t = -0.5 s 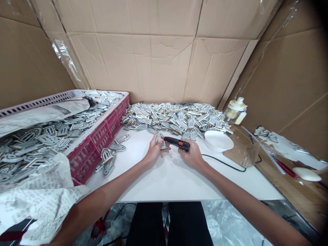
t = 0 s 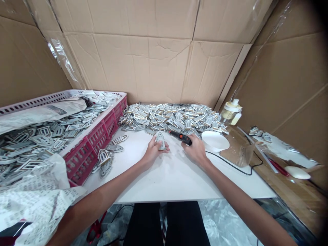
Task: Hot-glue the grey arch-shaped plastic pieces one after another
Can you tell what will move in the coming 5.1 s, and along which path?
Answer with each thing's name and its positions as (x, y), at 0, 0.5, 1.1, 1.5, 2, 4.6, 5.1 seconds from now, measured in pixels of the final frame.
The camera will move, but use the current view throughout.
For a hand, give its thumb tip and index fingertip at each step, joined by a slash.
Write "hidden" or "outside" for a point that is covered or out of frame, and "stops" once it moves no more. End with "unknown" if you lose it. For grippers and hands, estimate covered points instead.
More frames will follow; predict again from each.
black hot glue gun: (182, 138) (175, 144) (175, 143) (175, 142) (178, 143) (180, 148) (180, 148)
grey arch-shaped plastic piece: (160, 141) (156, 136) (157, 135) (157, 135) (153, 133) hidden hidden
grey arch-shaped plastic piece: (103, 156) (103, 156) (103, 156) (103, 156) (103, 156) (94, 157) (125, 152)
left hand: (164, 140)/(163, 138) (160, 136)/(156, 136) (161, 136)/(159, 136) (161, 137)/(159, 135) (156, 132)/(154, 129) unknown
right hand: (185, 143)/(184, 142) (179, 150)/(181, 148) (179, 150)/(181, 150) (179, 150)/(180, 149) (180, 149)/(178, 147) (92, 167)/(103, 149) (132, 137)/(133, 121)

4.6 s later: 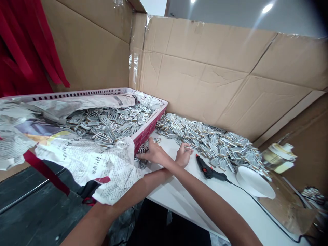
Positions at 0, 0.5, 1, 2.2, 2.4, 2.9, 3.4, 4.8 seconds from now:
black hot glue gun: (209, 171) (209, 171) (209, 171) (209, 171) (209, 171) (209, 171) (209, 171) (212, 164)
grey arch-shaped plastic piece: (144, 148) (170, 155) (202, 162) (198, 157) (198, 157) (201, 159) (203, 160) (197, 158)
right hand: (137, 156)/(146, 144) (176, 143)/(180, 130) (198, 162)/(195, 152) (256, 174)/(253, 173) (259, 173)/(256, 172) (221, 157)/(219, 154) (202, 155)/(200, 154) (220, 176)/(216, 165)

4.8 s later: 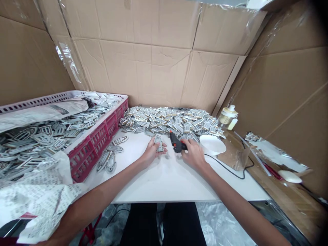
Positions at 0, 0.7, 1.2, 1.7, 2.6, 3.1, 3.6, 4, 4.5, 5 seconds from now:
black hot glue gun: (177, 143) (177, 146) (176, 146) (176, 146) (181, 143) (177, 151) (177, 149) stops
grey arch-shaped plastic piece: (159, 143) (160, 145) (161, 145) (160, 145) (163, 144) (154, 135) (158, 137) stops
left hand: (162, 142)/(161, 139) (164, 144)/(163, 141) (164, 144)/(163, 142) (164, 144)/(163, 142) (166, 143)/(167, 140) (157, 134)/(155, 131) (161, 137)/(160, 134) stops
right hand: (185, 150)/(180, 143) (178, 151)/(180, 153) (178, 151)/(181, 152) (178, 151)/(180, 152) (181, 147)/(182, 147) (179, 155)/(180, 155) (179, 153)/(180, 154) stops

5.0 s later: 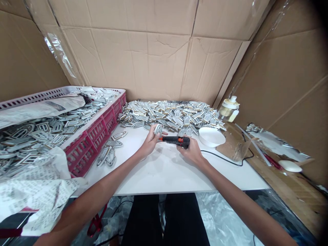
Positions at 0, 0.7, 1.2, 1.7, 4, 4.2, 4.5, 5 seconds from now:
black hot glue gun: (176, 141) (176, 141) (172, 149) stops
grey arch-shaped plastic piece: (158, 131) (152, 125) (151, 127) (152, 129) hidden hidden hidden hidden
grey arch-shaped plastic piece: (115, 143) (115, 143) (115, 143) (115, 143) (122, 137) (139, 124) (156, 138) (156, 135)
left hand: (161, 133)/(161, 127) (156, 126)/(155, 119) (147, 121)/(152, 118) (142, 121)/(156, 120) unknown
right hand: (179, 146)/(182, 145) (176, 147)/(178, 144) (179, 153)/(174, 143) (154, 138)/(155, 129) (128, 142)/(121, 132) (142, 133)/(137, 123) (163, 140)/(158, 131) (194, 125)/(193, 122)

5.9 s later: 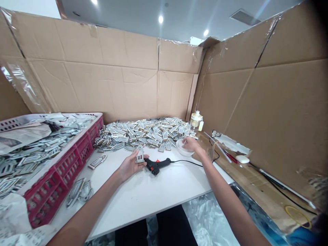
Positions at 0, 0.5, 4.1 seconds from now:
grey arch-shaped plastic piece: (140, 155) (139, 155) (105, 193)
right hand: (183, 146)/(182, 143) (183, 148)/(181, 143) (176, 216)/(132, 200)

